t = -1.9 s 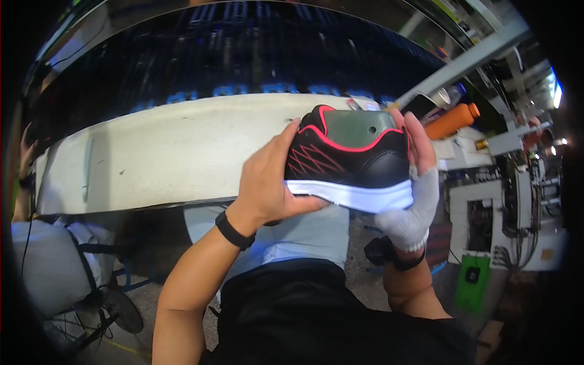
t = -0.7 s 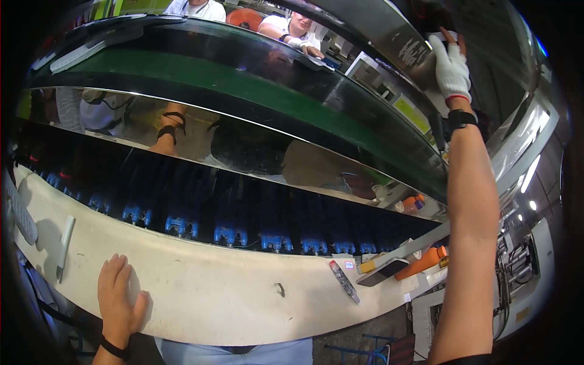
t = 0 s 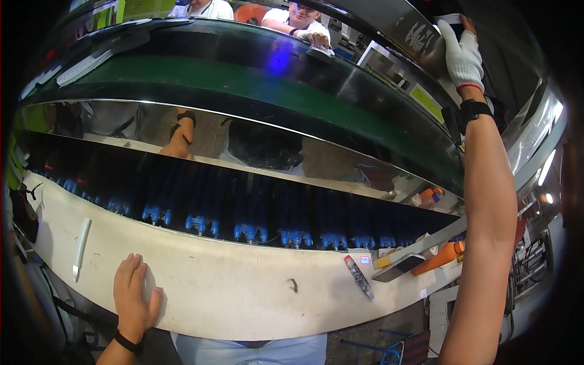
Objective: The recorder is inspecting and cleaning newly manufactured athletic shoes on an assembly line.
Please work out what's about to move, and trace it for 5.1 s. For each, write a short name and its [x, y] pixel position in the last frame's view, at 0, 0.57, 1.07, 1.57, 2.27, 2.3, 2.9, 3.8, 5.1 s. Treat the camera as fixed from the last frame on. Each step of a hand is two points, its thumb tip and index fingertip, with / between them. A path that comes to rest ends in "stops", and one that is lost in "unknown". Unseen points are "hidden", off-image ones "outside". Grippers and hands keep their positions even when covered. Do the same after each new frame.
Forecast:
black and red shoe upper on a last: hidden hidden hidden hidden hidden hidden hidden [161, 258] [197, 291]
left hand: [152, 294]/[141, 270] [150, 296]/[139, 271] [148, 294]/[138, 271] [144, 294]/[135, 272] [138, 292]/[130, 270] [137, 291]/[129, 270] [116, 196]/[113, 168] [131, 243]/[142, 229] [217, 347]/[226, 332]
right hand: [442, 22]/[461, 13] [441, 24]/[464, 19] [454, 33]/[460, 24] [454, 29]/[464, 28] [441, 21]/[449, 18] [438, 20]/[444, 14] [330, 111]/[347, 95] [330, 109]/[346, 110] [241, 163]/[249, 146]

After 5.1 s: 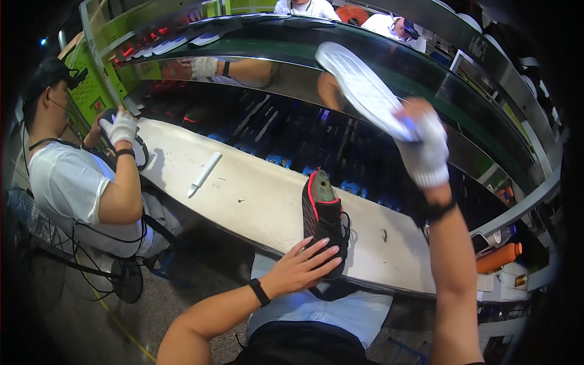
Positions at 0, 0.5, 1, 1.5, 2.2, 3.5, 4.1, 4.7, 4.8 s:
black and red shoe upper on a last: [325, 224] [393, 239] [385, 260] [371, 272] [321, 252] [383, 275] [331, 246] [336, 204] [350, 207]
white shoe sole with black tread: [367, 89] [438, 266] [378, 300] [363, 311] [310, 278] [381, 309] [363, 259] [374, 210] [375, 206]
left hand: [318, 278]/[337, 261] [388, 258]/[408, 224] [369, 299]/[360, 281] [361, 322]/[343, 291] [312, 292]/[300, 235] [364, 312]/[352, 288] [320, 266]/[339, 214] [329, 226]/[328, 183] [341, 224]/[337, 183]
right hand: [396, 125]/[399, 118] [444, 282]/[463, 267] [390, 324]/[396, 301] [363, 320]/[379, 307] [335, 291]/[351, 278] [379, 320]/[409, 289] [387, 251]/[392, 210] [385, 193]/[388, 166] [383, 189]/[383, 162]

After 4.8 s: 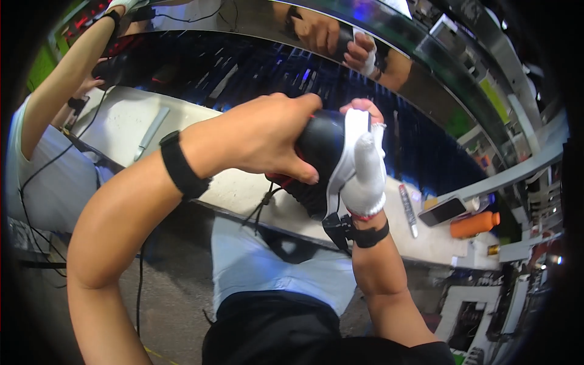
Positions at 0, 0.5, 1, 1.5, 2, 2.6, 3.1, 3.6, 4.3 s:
black and red shoe upper on a last: [318, 155] [389, 188] [316, 220] [276, 219] [390, 228] hidden hidden hidden hidden
white shoe sole with black tread: [349, 155] [409, 182] [312, 262] [270, 255] [378, 255] hidden hidden hidden hidden
left hand: [308, 176]/[302, 129] [370, 190]/[389, 152] [304, 301]/[340, 197] [260, 271]/[256, 208] [294, 199]/[287, 173] [280, 188]/[269, 192] [275, 190]/[265, 187] [196, 81]/[188, 57] [254, 165]/[277, 138]
right hand: [360, 134]/[358, 105] [428, 173]/[429, 153] [316, 244]/[344, 223] [278, 251]/[309, 187] [394, 285]/[429, 231] unknown

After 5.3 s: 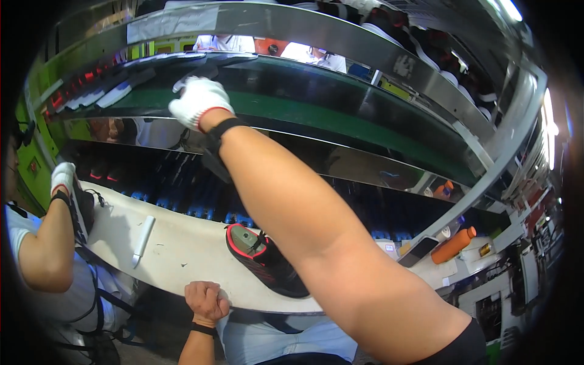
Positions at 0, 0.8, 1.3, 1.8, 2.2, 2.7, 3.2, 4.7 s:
black and red shoe upper on a last: [265, 262] [291, 243] [322, 292] [323, 299] [311, 305] [263, 302] [266, 312] [305, 279]
white shoe sole with black tread: [193, 80] [389, 278] [366, 329] [336, 334] [321, 336] [269, 325] [279, 338] [307, 301]
left hand: [225, 296]/[217, 291] [303, 267]/[315, 247] [318, 319]/[322, 301] [329, 347]/[307, 329] [312, 340]/[283, 325] [284, 354]/[265, 293] [288, 348]/[266, 308] [270, 297]/[273, 275]
right hand: [181, 104]/[192, 92] [390, 291]/[404, 280] [388, 333]/[380, 307] [329, 334]/[353, 320] [318, 330]/[335, 310] [297, 328]/[313, 314] [305, 322]/[319, 304] [375, 314]/[373, 291]

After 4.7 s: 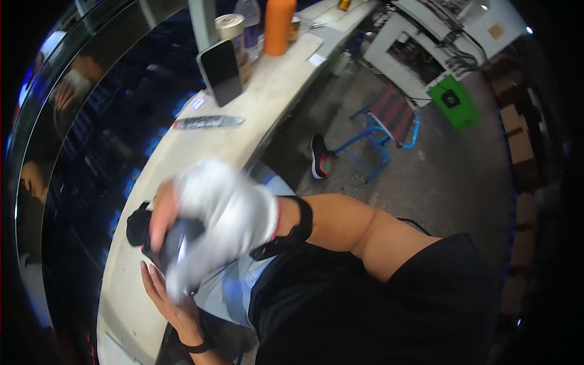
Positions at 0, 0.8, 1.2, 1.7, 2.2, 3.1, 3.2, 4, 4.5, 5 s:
black and red shoe upper on a last: [162, 239] [109, 249] [128, 220] [144, 247] [164, 303] hidden hidden hidden hidden hidden
white shoe sole with black tread: [185, 255] [124, 197] [123, 189] [156, 236] [192, 312] hidden hidden hidden hidden hidden
black and red sneaker with white sole: [320, 157] [320, 157] [320, 157] [320, 157] [320, 157] [320, 157] [320, 157] [320, 157] [299, 133] [298, 141]
left hand: [171, 282]/[147, 270] [121, 262]/[80, 224] [128, 225]/[89, 202] [161, 278]/[117, 233] [205, 334]/[155, 323] unknown
right hand: [186, 265]/[167, 224] [106, 150]/[91, 142] [87, 151]/[82, 137] [173, 258]/[145, 225] [213, 302]/[162, 254] [190, 176]/[199, 168] [184, 178]/[195, 169] [291, 189]/[290, 177] [290, 177]/[295, 172] [290, 159]/[295, 167]

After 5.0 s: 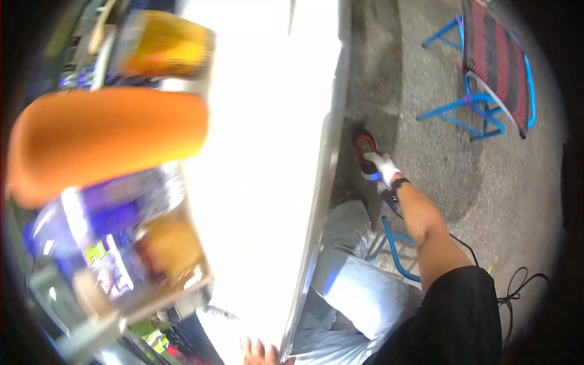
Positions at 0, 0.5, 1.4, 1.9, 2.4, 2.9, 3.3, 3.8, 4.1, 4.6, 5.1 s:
black and red sneaker with white sole: [367, 153] [358, 155] [366, 170] [454, 300] hidden hidden hidden hidden hidden hidden hidden
black and red shoe upper on a last: hidden hidden hidden hidden hidden hidden hidden [210, 342] outside [261, 358] [253, 364]
left hand: [286, 358]/[269, 340] [281, 339]/[260, 323] [290, 363]/[267, 340] [313, 335]/[277, 335] [259, 345]/[239, 342] [259, 347]/[241, 341] [212, 332]/[198, 333] [218, 350]/[202, 347] [272, 364]/outside [282, 361]/[263, 360] outside
right hand: [366, 157]/[377, 154] [403, 181]/[406, 174] [367, 177]/[371, 173] [487, 296]/[476, 260] unknown

